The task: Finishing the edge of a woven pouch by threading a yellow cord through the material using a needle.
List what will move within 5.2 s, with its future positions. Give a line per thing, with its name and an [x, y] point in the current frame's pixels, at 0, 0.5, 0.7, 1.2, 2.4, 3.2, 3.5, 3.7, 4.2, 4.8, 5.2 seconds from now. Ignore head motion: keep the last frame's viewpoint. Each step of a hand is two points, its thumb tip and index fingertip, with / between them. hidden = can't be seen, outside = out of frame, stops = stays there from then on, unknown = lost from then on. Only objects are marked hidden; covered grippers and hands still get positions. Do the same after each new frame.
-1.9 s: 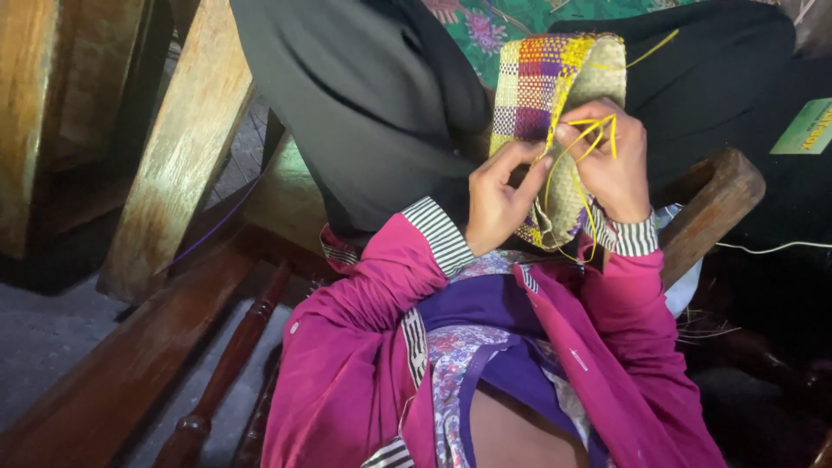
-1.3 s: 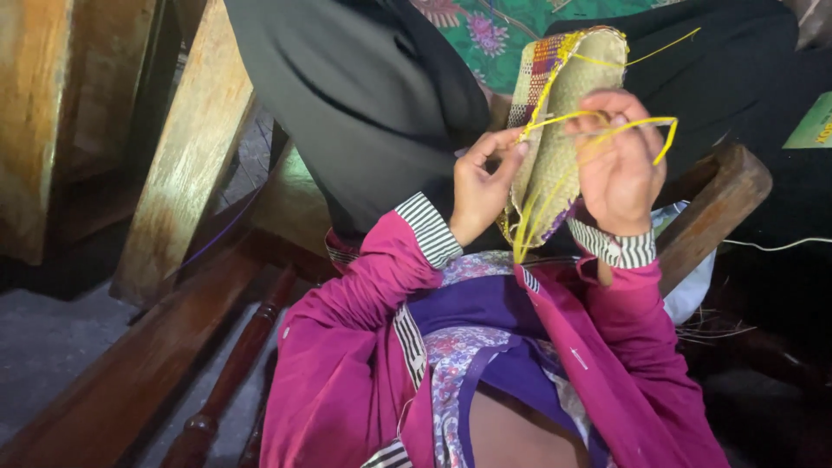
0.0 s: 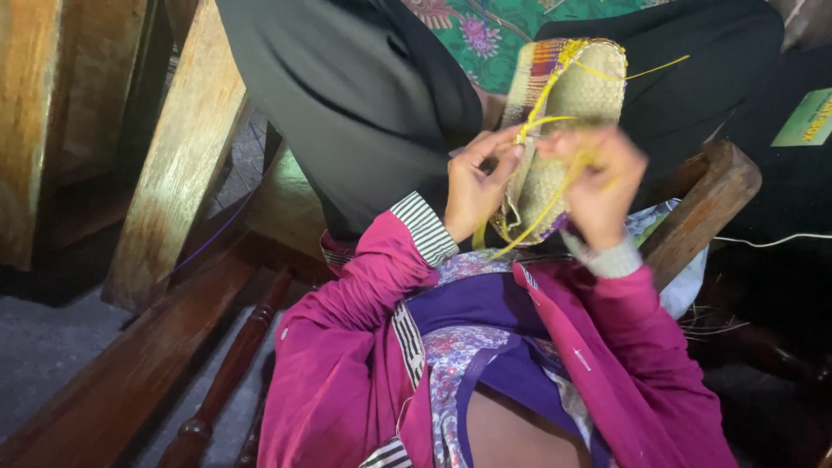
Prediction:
checkered woven pouch: [562, 130] [555, 126] [549, 117] [554, 125] [559, 126] [552, 128] [559, 127] [557, 124] [546, 94] [586, 107] [590, 119]
yellow cord: [575, 162] [586, 155] [543, 180] [544, 187] [571, 178] [613, 162] [575, 203] [612, 159] [635, 72] [591, 100] [586, 67]
metal needle: [537, 138] [532, 143] hidden hidden [533, 153] hidden hidden hidden hidden [515, 229] hidden
left hand: [523, 149]/[524, 130] [528, 157]/[527, 130] [529, 161]/[529, 132] [531, 165]/[529, 140] [532, 164]/[529, 136] [544, 172]/[541, 148] [543, 175]/[546, 156] [546, 163]/[552, 142] [549, 106]/[545, 103] [492, 260]/[483, 258] [569, 112]/[575, 71]
right hand: [570, 148]/[551, 150] [552, 143]/[551, 146] [530, 158]/[524, 159] [541, 150]/[535, 161] [546, 142]/[547, 155] [561, 140]/[571, 139] [558, 155]/[559, 171] [567, 139]/[569, 142] [548, 144]/[570, 108] [629, 99]/[621, 94] [633, 90]/[607, 86]

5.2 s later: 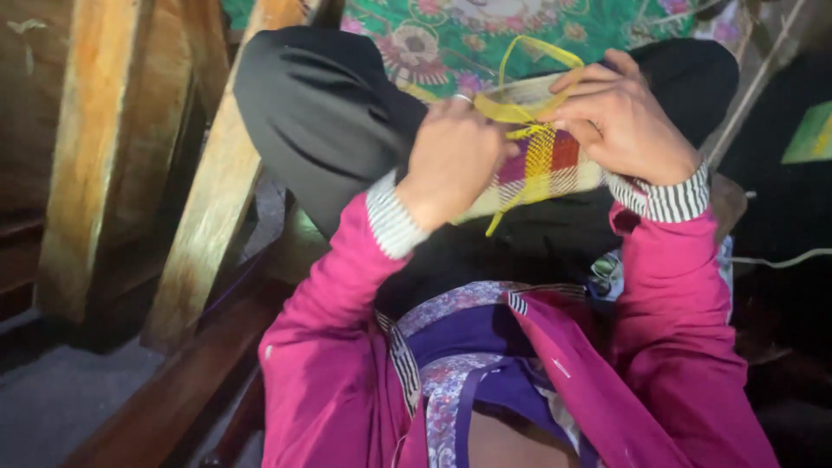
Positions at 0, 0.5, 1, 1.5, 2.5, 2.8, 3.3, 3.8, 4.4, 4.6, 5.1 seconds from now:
checkered woven pouch: [533, 149] [485, 154] [478, 148] [482, 141] [463, 145] [479, 153] [486, 159] [479, 157] [488, 157] [487, 159] [498, 163]
yellow cord: [520, 110] [470, 150] [439, 137] [447, 155] [462, 161] [493, 192] [478, 176] [492, 176] [481, 168] [486, 168] [482, 189]
left hand: [509, 146]/[507, 114] [475, 168]/[469, 149] [441, 151]/[447, 155] [479, 172]/[473, 163] [463, 168]/[464, 162] [472, 159]/[478, 147] [457, 127]/[470, 158] [479, 158]/[479, 191] [459, 171]/[479, 183] [454, 169]/[472, 192] [457, 167]/[481, 153]
right hand: [567, 122]/[545, 122] [479, 167]/[481, 155] [485, 168]/[481, 165] [493, 182]/[492, 187] [493, 152]/[490, 147] [491, 163]/[486, 150] [494, 183]/[498, 158] [502, 160]/[509, 157] [487, 163]/[481, 152] [486, 182]/[487, 146] [492, 175]/[496, 173]

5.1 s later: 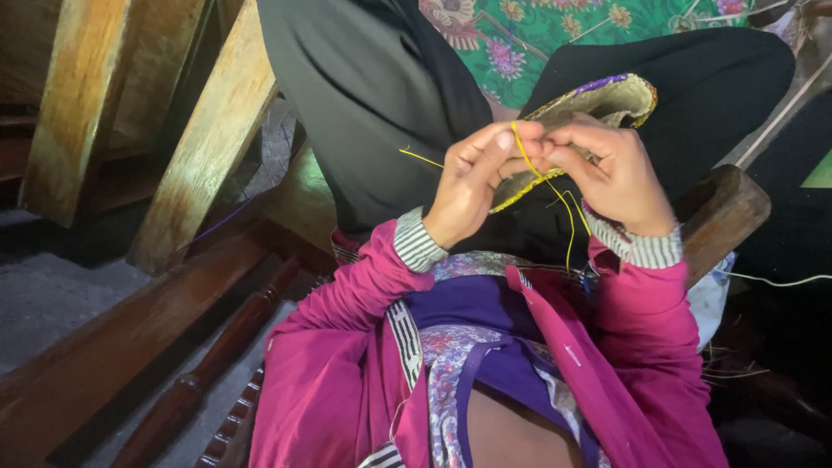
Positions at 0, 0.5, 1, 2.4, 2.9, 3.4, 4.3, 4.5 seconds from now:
checkered woven pouch: [553, 137] [569, 144] [592, 148] [563, 132] [553, 126] [554, 126] [561, 129] [542, 125]
yellow cord: [530, 162] [544, 162] [549, 160] [518, 138] [516, 147] [536, 154] [539, 158] [528, 201]
left hand: [509, 133]/[536, 122] [541, 163]/[563, 143] [546, 160]/[563, 144] [547, 173]/[529, 148] [549, 189]/[540, 171] [539, 180]/[539, 166] [535, 155]/[535, 161] [532, 154]/[532, 159]
right hand: [542, 149]/[546, 147] [545, 163]/[551, 156] [550, 152]/[557, 155] [555, 180]/[550, 186] [558, 189]/[546, 176] [544, 178]/[555, 170] [547, 173]/[551, 168] [553, 169]/[556, 177]

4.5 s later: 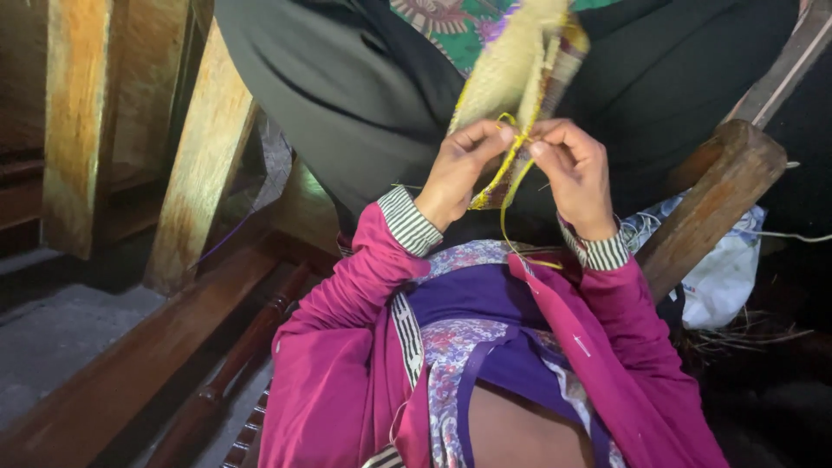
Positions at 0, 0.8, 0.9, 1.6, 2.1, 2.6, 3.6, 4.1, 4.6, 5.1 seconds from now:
checkered woven pouch: [517, 101] [493, 105] [492, 106] [495, 99] [510, 100] [507, 82] [511, 105] [479, 107] [478, 104] [475, 111]
yellow cord: [514, 182] [537, 226] [537, 227] [518, 214] [491, 215] [497, 190] [429, 176] [409, 242] [489, 212] [404, 194]
left hand: [512, 133]/[512, 138] [510, 140]/[509, 136] [511, 141]/[506, 129] [512, 149]/[505, 132] [505, 144]/[507, 139] [492, 120]/[489, 114] [473, 104]/[481, 106] [492, 122]/[494, 117] [498, 123]/[500, 88] [483, 110]/[483, 99]
right hand: [535, 146]/[540, 153] [530, 142]/[524, 144] [530, 139]/[524, 145] [513, 137]/[514, 128] [512, 148]/[509, 158] [499, 241]/[506, 261] [460, 208]/[495, 133] [510, 155]/[524, 123] [511, 128]/[506, 104] [500, 126]/[496, 89]

